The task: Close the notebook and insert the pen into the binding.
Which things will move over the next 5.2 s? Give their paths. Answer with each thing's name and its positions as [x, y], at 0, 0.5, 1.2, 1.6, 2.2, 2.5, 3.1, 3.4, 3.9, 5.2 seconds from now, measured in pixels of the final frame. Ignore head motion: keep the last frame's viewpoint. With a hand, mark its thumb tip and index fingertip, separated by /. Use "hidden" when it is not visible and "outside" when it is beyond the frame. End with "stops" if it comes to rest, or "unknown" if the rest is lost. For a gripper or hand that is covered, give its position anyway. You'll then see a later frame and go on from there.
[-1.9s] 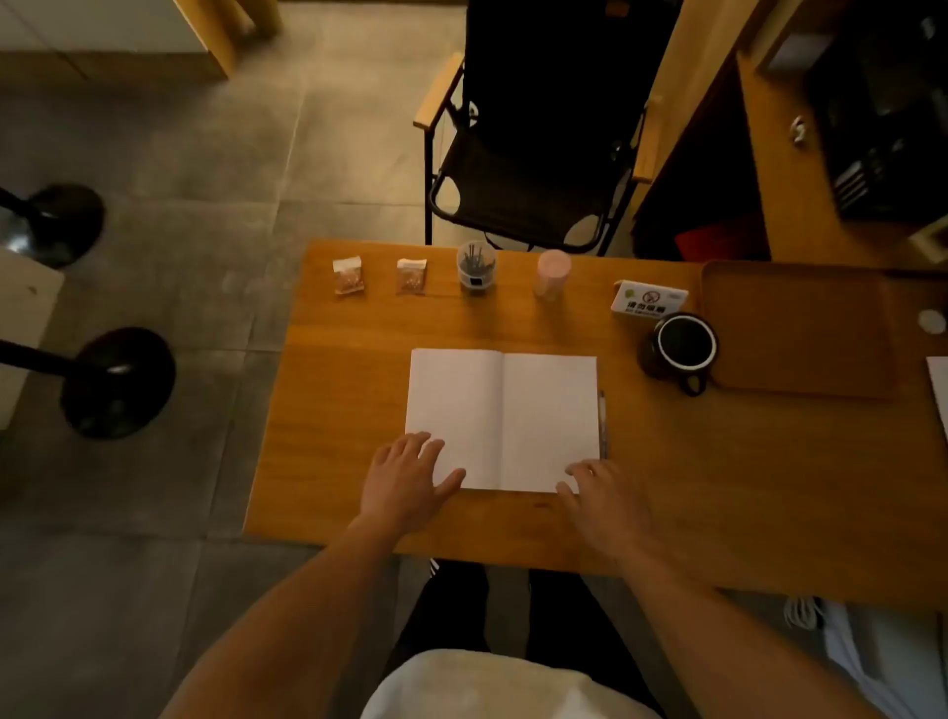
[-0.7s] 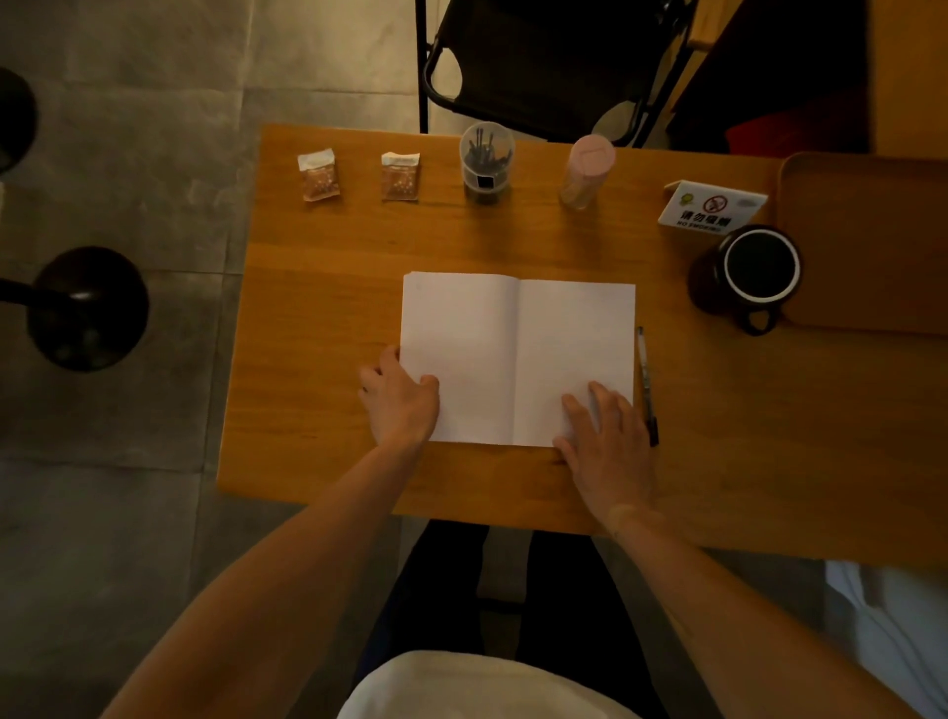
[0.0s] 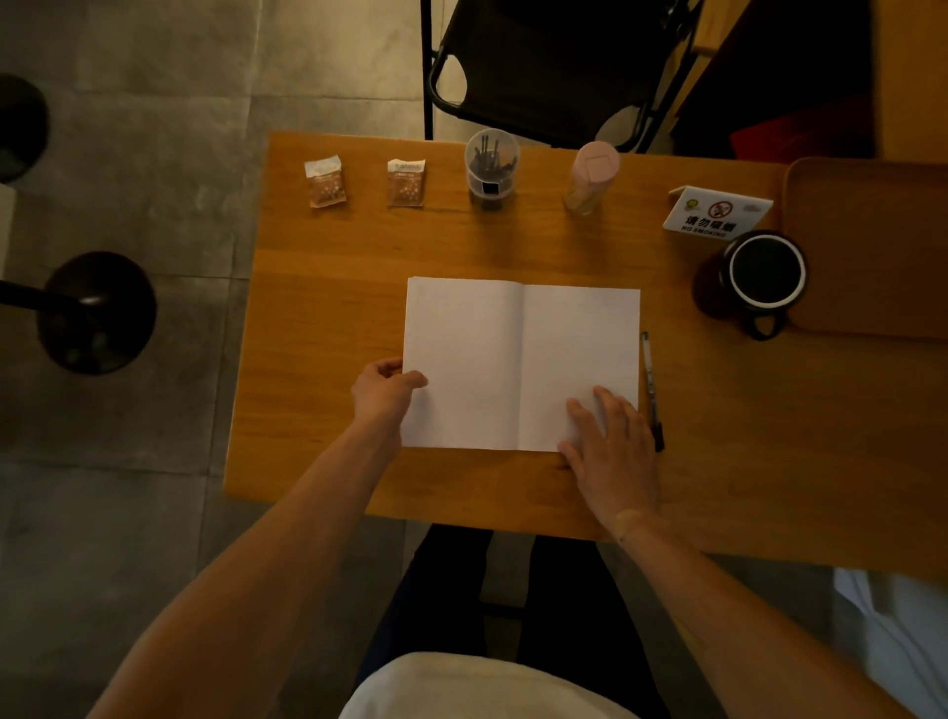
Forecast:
red and white notebook: [520, 365] [525, 364] [579, 375] [567, 382] [565, 387] [563, 387] [574, 425] [576, 428] stops
pen with black cap: [652, 391] [652, 391] [652, 391] [652, 391] [652, 391] [660, 374] [700, 281] [624, 288] [591, 306] [576, 336]
left hand: [422, 375]/[402, 364] [436, 360]/[423, 349] [639, 382]/[625, 381] [626, 392]/[617, 395] [533, 359]/[524, 308] [531, 356]/[520, 298] [546, 384]/[551, 333] [550, 389]/[557, 338] [548, 389]/[551, 346] [554, 395]/[548, 378]
right hand: [565, 440]/[577, 399] [567, 442]/[574, 404] [588, 482]/[594, 436] [597, 510]/[587, 453] [637, 419]/[653, 389] [647, 393]/[658, 367] [668, 297]/[745, 220] [605, 301]/[652, 236] [586, 294]/[605, 257] [569, 315]/[571, 316]

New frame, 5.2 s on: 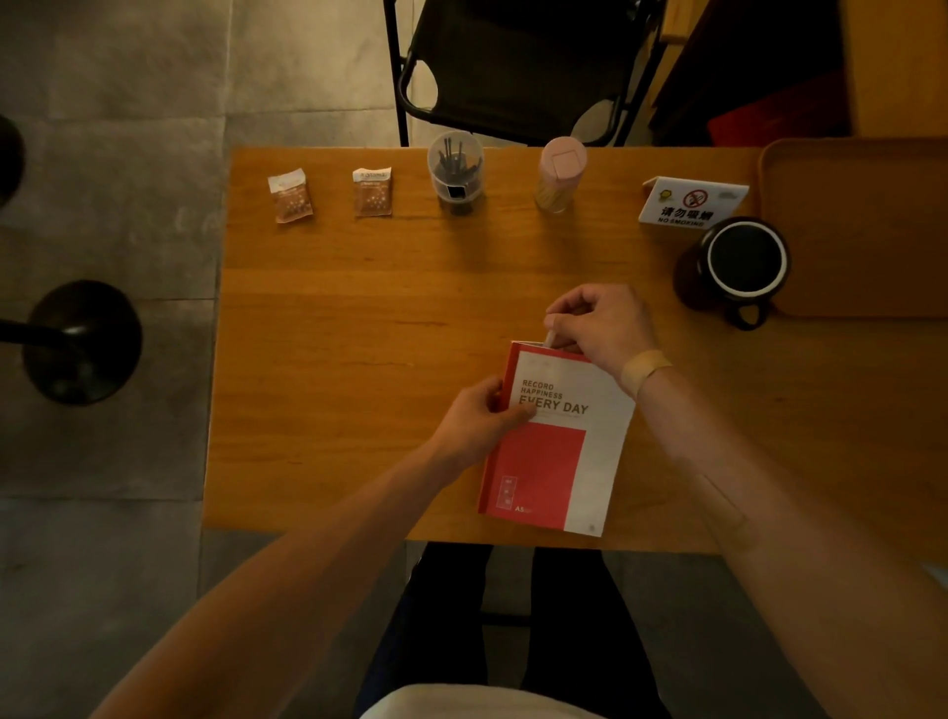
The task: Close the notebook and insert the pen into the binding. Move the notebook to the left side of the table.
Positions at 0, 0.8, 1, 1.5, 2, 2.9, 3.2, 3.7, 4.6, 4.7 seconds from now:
red and white notebook: [557, 439] [557, 434] [542, 434] [489, 449] [462, 490] [261, 488] [226, 479] [259, 450] [271, 385] [268, 383]
pen with black cap: [550, 340] [465, 336] [436, 335] [371, 332] [269, 410] [45, 377] [25, 370] [126, 359] [175, 299] [166, 301]
left hand: [536, 401]/[529, 383] [527, 393]/[528, 386] [507, 385]/[508, 376] [440, 393]/[442, 378] [361, 515]/[352, 482] [153, 492]/[155, 462] [139, 485]/[132, 459] [195, 472]/[186, 428] [227, 419]/[207, 372] [230, 446]/[211, 389]
right hand: [544, 317]/[546, 317] [498, 330]/[501, 318] [493, 324]/[517, 303] [502, 457]/[512, 415] [477, 512]/[488, 447] [287, 498]/[293, 472] [256, 494]/[264, 464] [294, 452]/[299, 434] [294, 410]/[318, 365] [282, 434]/[305, 384]

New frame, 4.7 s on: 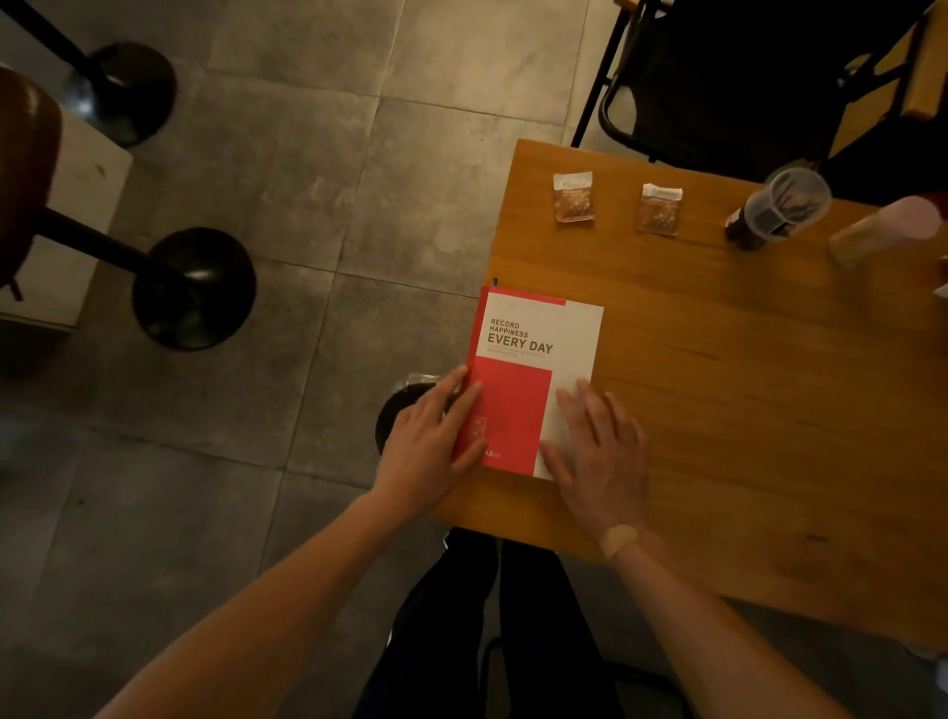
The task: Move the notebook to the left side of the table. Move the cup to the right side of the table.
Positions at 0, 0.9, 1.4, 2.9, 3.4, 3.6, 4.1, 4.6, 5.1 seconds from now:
red and white notebook: [530, 383] [531, 355] stops
pen with black cap: [495, 282] [501, 254] [503, 258] hidden hidden hidden hidden hidden hidden
left hand: [486, 441]/[474, 377] [485, 439]/[470, 373] [468, 510]/[462, 476] [942, 660]/[901, 603] [907, 568]/[875, 529] [902, 541]/[875, 508] outside outside outside
right hand: [544, 439]/[568, 391] [543, 445]/[567, 388] [583, 534]/[582, 520] outside outside outside outside outside outside

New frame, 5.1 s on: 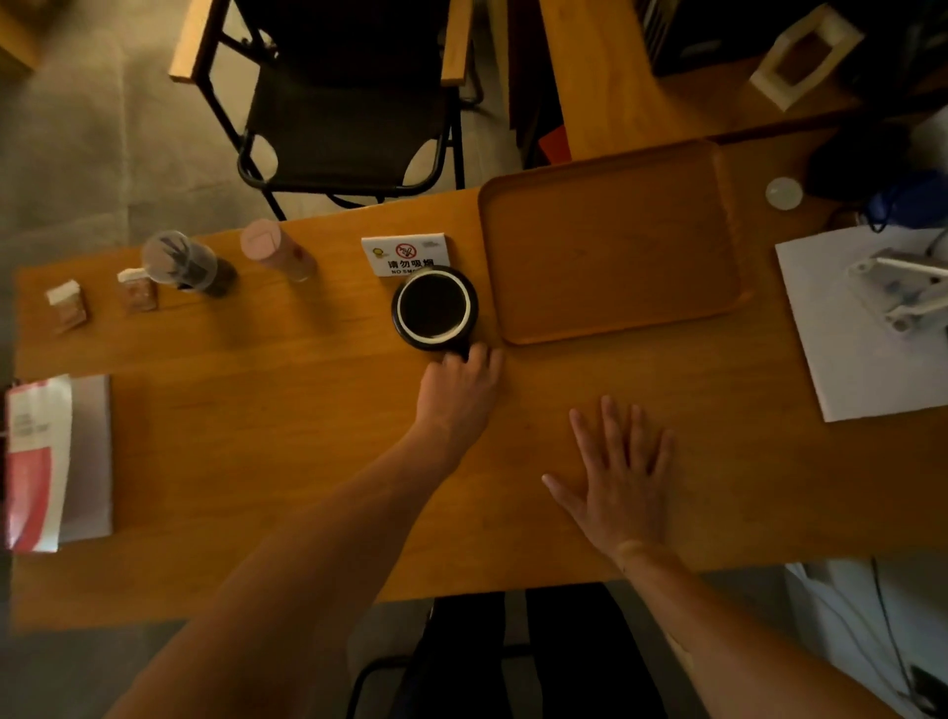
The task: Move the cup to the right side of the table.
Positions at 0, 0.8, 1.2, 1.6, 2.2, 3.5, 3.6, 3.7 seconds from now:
black mug: [436, 310] [475, 368] [497, 403] [492, 413] [495, 409] [746, 359] [754, 350] [765, 345]
left hand: [475, 386]/[484, 354] [464, 347]/[442, 356] [446, 401]/[447, 419] [447, 412]/[446, 432] [451, 407]/[456, 418] [722, 365]/[699, 393] [732, 356]/[711, 382] [742, 348]/[722, 374]
right hand: [547, 474]/[583, 411] [546, 474]/[583, 409] [547, 475]/[583, 410] [547, 475]/[583, 410] [550, 472]/[582, 410] [703, 453]/[760, 420] stops

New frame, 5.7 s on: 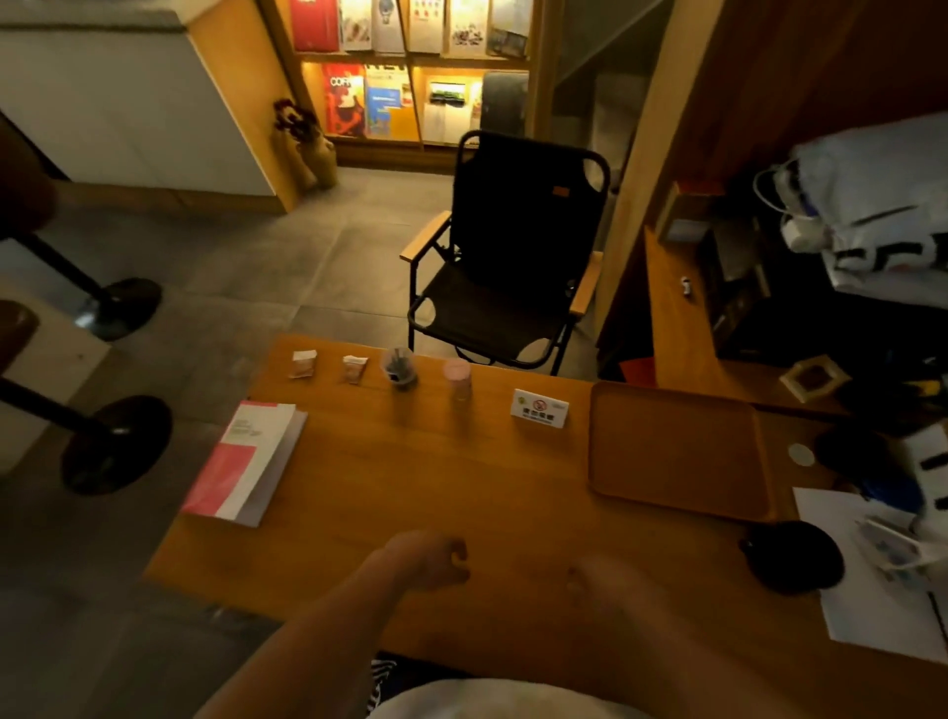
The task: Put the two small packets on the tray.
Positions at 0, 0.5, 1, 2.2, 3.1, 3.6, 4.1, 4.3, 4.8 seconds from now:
small brown packet with white top: [302, 365] [302, 365] [302, 365] [302, 365] [307, 364] [296, 359] [280, 374] [285, 396] [371, 507]
small brown packet with white top: [353, 369] [353, 369] [353, 369] [353, 369] [351, 367] [344, 375] [329, 394] [337, 422] [424, 549]

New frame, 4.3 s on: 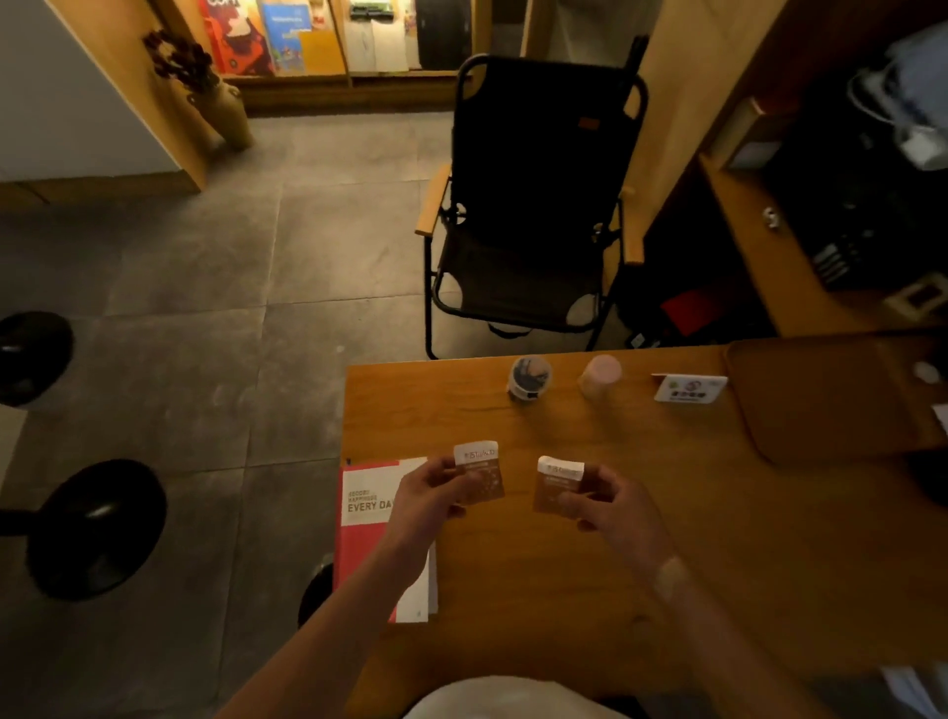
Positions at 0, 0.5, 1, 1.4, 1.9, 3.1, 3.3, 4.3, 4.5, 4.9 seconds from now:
small brown packet with white top: [478, 470] [680, 583] [924, 670] outside [904, 533] [777, 404] [760, 396] [764, 394] [762, 393] [750, 368]
small brown packet with white top: [557, 485] [797, 627] outside outside outside [831, 399] [811, 391] [800, 391] [805, 392] [792, 368]
left hand: [480, 478]/[481, 460] [678, 591]/[683, 572] [937, 680]/outside outside [917, 540]/[912, 522] [781, 401]/[775, 395] [766, 392]/[751, 386] [798, 426]/[772, 396] [806, 432]/[774, 399] [791, 402]/[760, 370]
right hand: [565, 499]/[569, 470] [791, 638]/[804, 612] outside outside outside [834, 401]/[830, 385] [813, 392]/[813, 375] [808, 429]/[797, 398] [813, 432]/[802, 399] [797, 404]/[785, 373]

